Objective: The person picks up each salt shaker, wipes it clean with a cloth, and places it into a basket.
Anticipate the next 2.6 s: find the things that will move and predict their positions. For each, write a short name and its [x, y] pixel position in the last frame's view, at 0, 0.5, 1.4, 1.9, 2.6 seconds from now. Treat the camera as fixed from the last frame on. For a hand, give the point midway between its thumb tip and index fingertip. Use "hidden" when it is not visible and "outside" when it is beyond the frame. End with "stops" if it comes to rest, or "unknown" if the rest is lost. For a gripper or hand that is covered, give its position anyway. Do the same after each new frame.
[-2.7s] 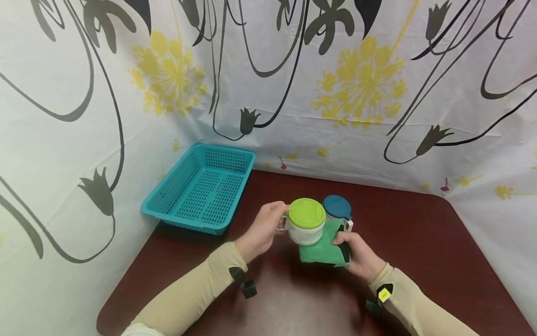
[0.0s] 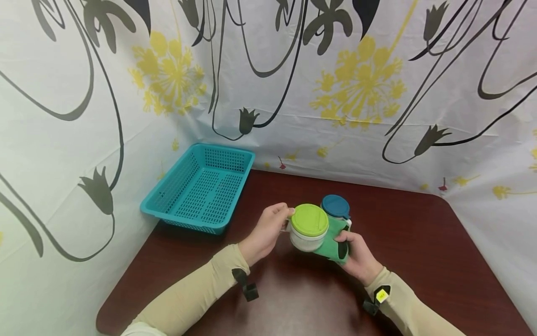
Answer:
salt shaker with green lid: [308, 227] [304, 223] [308, 229] [305, 227] [282, 197]
green cloth: [332, 241] [308, 257] [311, 262] [321, 253] [355, 244]
left hand: [294, 217] [291, 213] [295, 227] [296, 230] [276, 198]
right hand: [335, 232] [320, 247] [321, 252] [330, 244] [367, 236]

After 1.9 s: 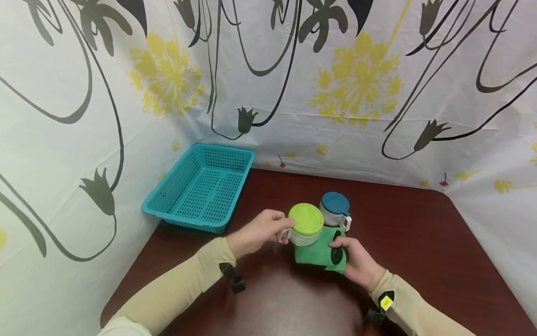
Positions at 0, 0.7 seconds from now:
salt shaker with green lid: [305, 224] [281, 195]
green cloth: [321, 250] [354, 240]
left hand: [295, 227] [275, 195]
right hand: [330, 241] [367, 232]

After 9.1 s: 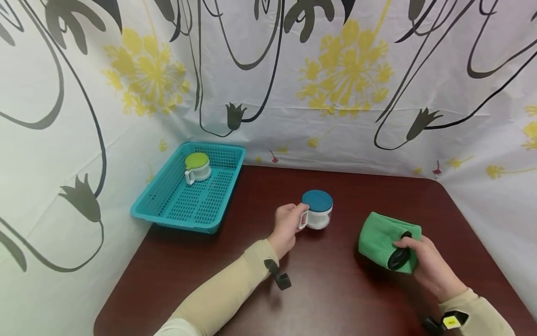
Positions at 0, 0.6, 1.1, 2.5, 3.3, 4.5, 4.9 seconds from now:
salt shaker with blue lid: [316, 209] [317, 207] [321, 209] [320, 222] [317, 217] stops
green cloth: [388, 242] [356, 236] [334, 246] [347, 239] [309, 258] [343, 239] [328, 245]
left hand: [309, 212] [310, 213] [312, 216] [309, 227] [305, 223] [308, 223] [311, 221]
right hand: [396, 236] [368, 228] [341, 236] [352, 229] [316, 250] [347, 230] [331, 230]

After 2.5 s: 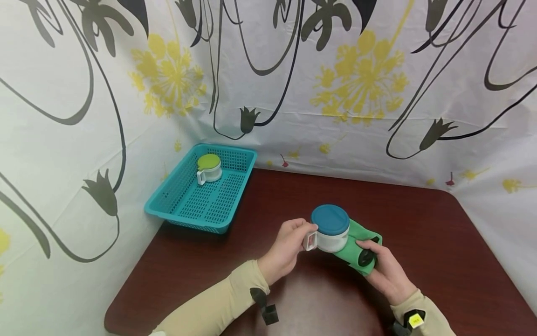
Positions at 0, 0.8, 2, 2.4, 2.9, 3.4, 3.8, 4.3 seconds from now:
salt shaker with blue lid: [330, 228] [328, 223] [330, 226] [330, 223] [326, 223] [319, 222] [314, 217] [311, 213]
green cloth: [357, 246] [317, 264] [353, 246] [337, 252] [316, 259] [327, 253] [345, 236] [355, 223]
left hand: [319, 232] [315, 227] [318, 228] [321, 226] [314, 224] [308, 224] [305, 219] [303, 214]
right hand: [362, 237] [325, 256] [357, 237] [340, 237] [324, 249] [338, 245] [354, 234] [360, 218]

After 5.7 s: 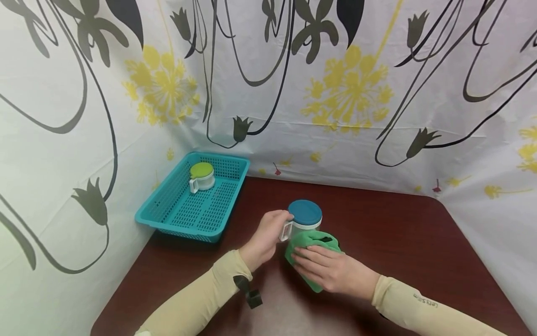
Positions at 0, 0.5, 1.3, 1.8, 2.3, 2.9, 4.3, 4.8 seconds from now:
green cloth: [312, 254] [313, 256] [321, 232] [317, 242] [317, 247] [330, 233] [322, 242] [323, 241]
left hand: [298, 220] [297, 219] [295, 220] [292, 215] [288, 211] [288, 210] [289, 220] [287, 220]
right hand: [311, 265] [313, 268] [322, 244] [317, 253] [320, 256] [329, 240] [327, 234] [328, 235]

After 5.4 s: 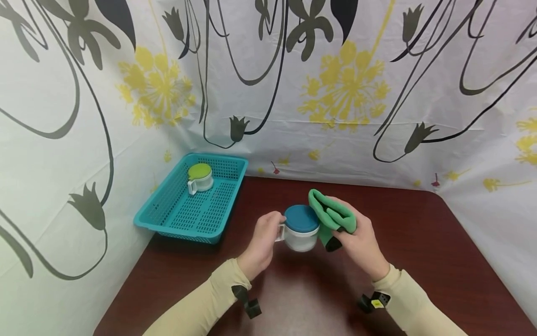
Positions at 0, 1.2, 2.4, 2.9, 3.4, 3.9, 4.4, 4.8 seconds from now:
salt shaker with blue lid: [301, 228] [303, 233] [310, 241] [308, 240] [315, 250] [317, 252] [316, 253] [311, 244]
green cloth: [331, 217] [327, 249] [328, 223] [320, 266] [331, 233] [327, 216] [320, 217] [324, 265]
left hand: [288, 223] [288, 224] [293, 230] [291, 228] [297, 236] [299, 238] [299, 238] [293, 230]
right hand: [334, 213] [327, 242] [327, 229] [322, 249] [328, 241] [332, 218] [326, 221] [317, 240]

